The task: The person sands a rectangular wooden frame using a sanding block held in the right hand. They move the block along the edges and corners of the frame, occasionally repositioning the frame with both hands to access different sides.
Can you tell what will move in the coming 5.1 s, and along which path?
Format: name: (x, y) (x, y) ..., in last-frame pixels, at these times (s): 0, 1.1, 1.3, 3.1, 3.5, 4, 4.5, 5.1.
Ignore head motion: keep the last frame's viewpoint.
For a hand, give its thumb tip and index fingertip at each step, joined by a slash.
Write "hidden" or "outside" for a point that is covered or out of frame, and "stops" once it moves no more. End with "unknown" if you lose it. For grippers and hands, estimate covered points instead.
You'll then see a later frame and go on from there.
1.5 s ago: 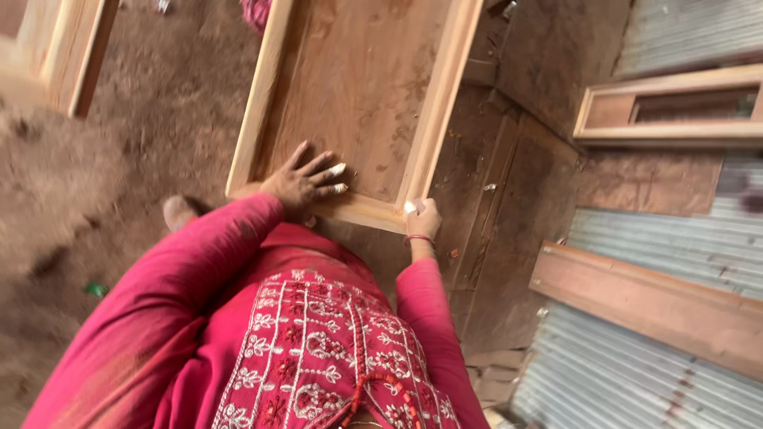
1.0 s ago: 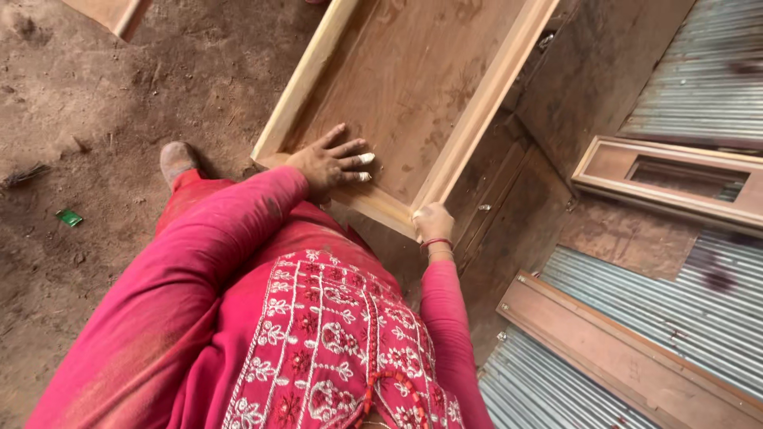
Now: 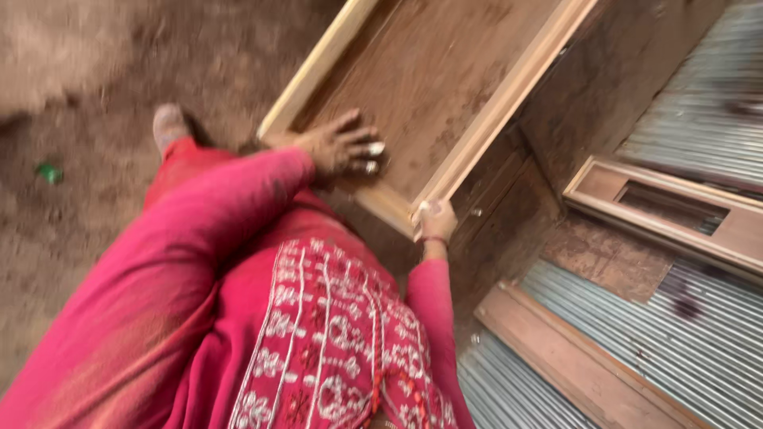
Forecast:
small brown sanding block: (432, 207) (429, 212) (428, 219) (416, 234) (434, 208) (407, 242) (444, 189) (467, 159)
left hand: (330, 186)/(380, 167) (332, 189)/(378, 167) (330, 190)/(375, 171) (384, 41)/outside (368, 27)/outside (369, 23)/outside (370, 25)/outside (378, 26)/outside
right hand: (425, 205)/(432, 202) (426, 212)/(430, 211) (427, 207)/(431, 207) (403, 240)/(417, 227) (418, 209)/(434, 193) (397, 250)/(407, 235) (432, 193)/(443, 177) (451, 164)/(465, 151)

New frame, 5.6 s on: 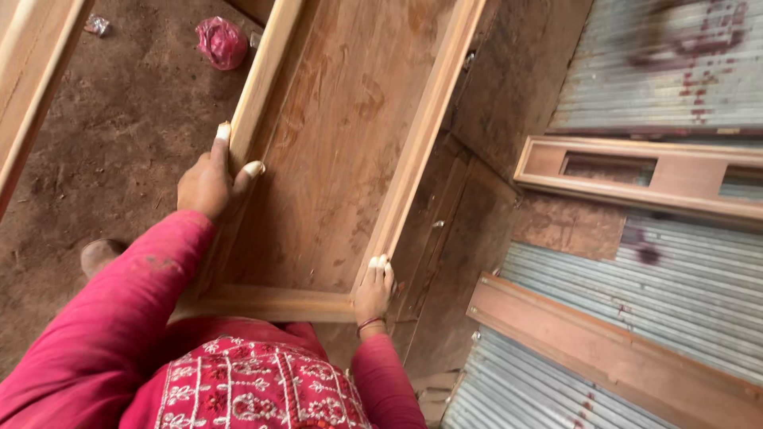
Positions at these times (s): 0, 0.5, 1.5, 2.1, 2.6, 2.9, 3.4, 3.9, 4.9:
small brown sanding block: (379, 266) (451, 89) (442, 101) (475, 18) (411, 177) (468, 27) (395, 217) (375, 295) (369, 294)
left hand: (259, 172)/(222, 129) (257, 172)/(222, 130) (252, 183)/(214, 145) (241, 190)/(204, 150) (249, 175)/(214, 133) (244, 180)/(209, 139) (250, 168)/(216, 125) (254, 155)/(216, 109) (254, 161)/(216, 116)
right hand: (374, 269)/(378, 251) (433, 98)/(437, 97) (432, 106)/(438, 95) (462, 20)/(461, 22) (407, 180)/(410, 166) (457, 31)/(457, 30) (389, 225)/(390, 207) (370, 293)/(394, 288) (361, 284)/(374, 283)

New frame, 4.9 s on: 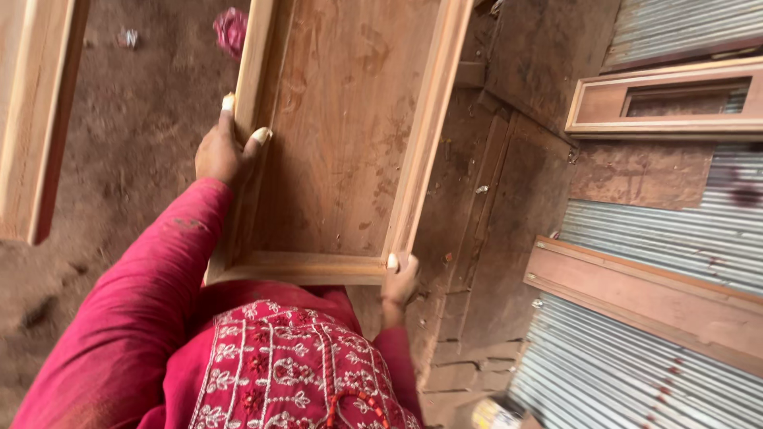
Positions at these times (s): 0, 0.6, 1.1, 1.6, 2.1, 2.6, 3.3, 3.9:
small brown sanding block: (402, 260) (417, 198) (457, 40) (418, 262) (403, 309) (444, 289) (447, 211) (405, 240)
left hand: (265, 136)/(225, 97) (267, 140)/(227, 101) (264, 140)/(228, 106) (270, 133)/(232, 97) (299, 192)/(286, 147) (373, 249)/(361, 212) (367, 237)/(350, 212) (342, 234)/(328, 222)
right hand: (393, 251)/(405, 248) (409, 190)/(421, 184) (448, 43)/(454, 47) (429, 244)/(424, 241) (412, 304)/(412, 289) (449, 285)/(446, 276) (446, 219)/(442, 211) (411, 246)/(405, 247)

